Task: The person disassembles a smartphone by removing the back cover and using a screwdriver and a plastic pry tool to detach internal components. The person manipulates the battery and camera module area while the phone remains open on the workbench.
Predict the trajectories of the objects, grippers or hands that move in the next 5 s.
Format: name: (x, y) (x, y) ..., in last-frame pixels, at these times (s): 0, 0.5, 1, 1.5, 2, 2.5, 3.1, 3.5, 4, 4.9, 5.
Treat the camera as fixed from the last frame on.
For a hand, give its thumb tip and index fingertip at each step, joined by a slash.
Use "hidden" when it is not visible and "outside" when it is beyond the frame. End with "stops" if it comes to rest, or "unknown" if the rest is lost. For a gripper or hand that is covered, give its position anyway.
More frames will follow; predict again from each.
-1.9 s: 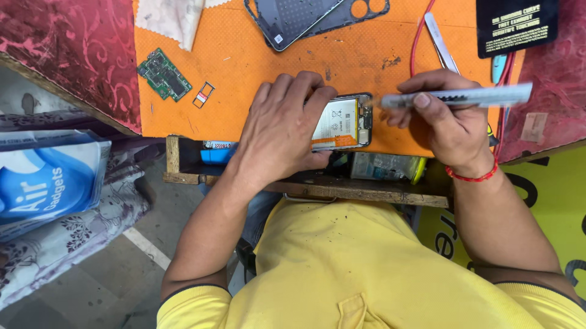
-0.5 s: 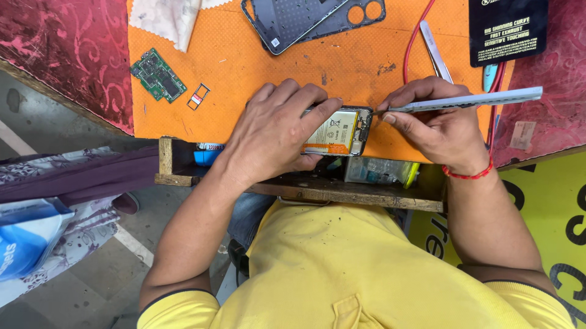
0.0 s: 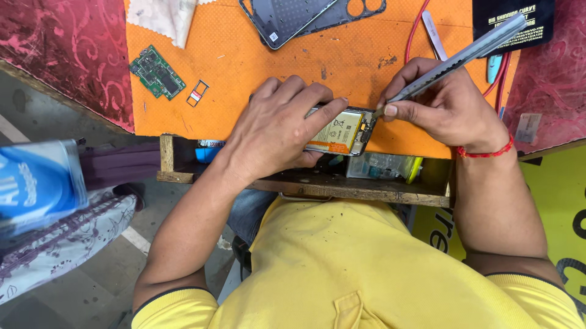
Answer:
opened smartphone with exposed battery: (327, 129) (323, 127) (323, 127) (322, 131) (323, 132) (334, 128) (357, 133) (349, 142) (353, 149) (338, 167) (340, 167)
light blue-grey utility knife: (451, 64) (445, 54) (429, 49) (427, 58) (420, 60) (499, 120) (463, 137) (452, 148) (460, 133) (443, 140) (444, 140)
small charging-port circuit board: (367, 125) (366, 120) (365, 121) (366, 126) (367, 128) (371, 116) (358, 87) (348, 103) (349, 103) (337, 112) (339, 113)
left hand: (313, 154)/(343, 100) (313, 155)/(340, 97) (312, 154)/(340, 98) (311, 156)/(340, 104) (310, 158)/(343, 104) (330, 160)/(340, 95) (382, 151)/(338, 92) (338, 107)/(353, 106) (349, 130)/(358, 109) (339, 138)/(347, 126) (340, 139)/(349, 128)
right hand: (391, 107)/(392, 95) (387, 101)/(389, 93) (382, 94)/(382, 94) (385, 102)/(385, 102) (384, 103)/(384, 102) (444, 108)/(444, 98) (403, 116)/(401, 97) (385, 126)/(392, 107) (394, 118)/(391, 101) (393, 120)/(396, 116) (393, 119)/(398, 115)

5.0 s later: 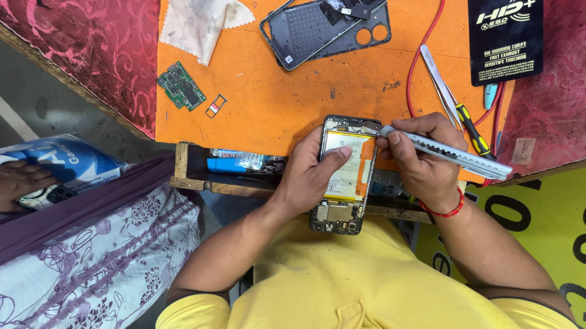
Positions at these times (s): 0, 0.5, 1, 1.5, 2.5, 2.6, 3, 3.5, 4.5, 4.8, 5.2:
light blue-grey utility knife: (442, 151) (443, 151) (441, 142) (429, 131) (413, 136) (405, 144) (387, 141) (384, 142) (381, 150) (390, 150) (376, 148)
small charging-port circuit board: (346, 124) (347, 125) (348, 125) (349, 127) (359, 124) (358, 123) (352, 117) (349, 118) (350, 120) (352, 122) (349, 117)
left hand: (347, 148)/(354, 138) (349, 148)/(357, 139) (357, 150)/(365, 135) (361, 150)/(362, 134) (363, 148)/(358, 134) (361, 147)/(357, 134) (359, 142)/(355, 132) (357, 144)/(353, 134) (356, 145)/(350, 129) stops
right hand: (395, 131)/(400, 128) (398, 132)/(403, 130) (402, 128)/(401, 127) (403, 121)/(400, 125) (382, 136)/(375, 117) (388, 133)/(371, 115) (381, 129)/(368, 113) (383, 129)/(366, 113) (374, 135)/(363, 117) (366, 137)/(364, 117) (370, 135)/(358, 117)

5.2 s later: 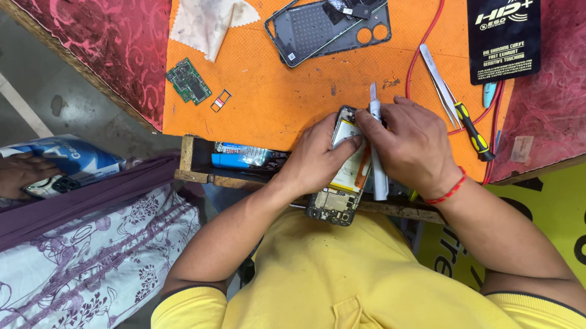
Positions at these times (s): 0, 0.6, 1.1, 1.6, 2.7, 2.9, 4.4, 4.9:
light blue-grey utility knife: (377, 143) (400, 137) (386, 142) (390, 131) (390, 134) (403, 131) (402, 145) (405, 143)
small charging-port circuit board: (351, 114) (356, 115) (353, 112) (353, 114) (358, 115) (365, 99) (371, 124) (373, 127)
left hand: (358, 139)/(354, 123) (358, 139)/(355, 124) (356, 138)/(353, 123) (356, 127)/(356, 115) (349, 115)/(348, 132) (349, 118)/(348, 134) unknown
right hand: (371, 131)/(359, 113) (366, 132)/(369, 113) (376, 125)/(361, 117) (365, 119)/(362, 104) (364, 113)/(376, 110) (372, 106)/(385, 105) (376, 135)/(386, 124) (377, 135)/(389, 128)

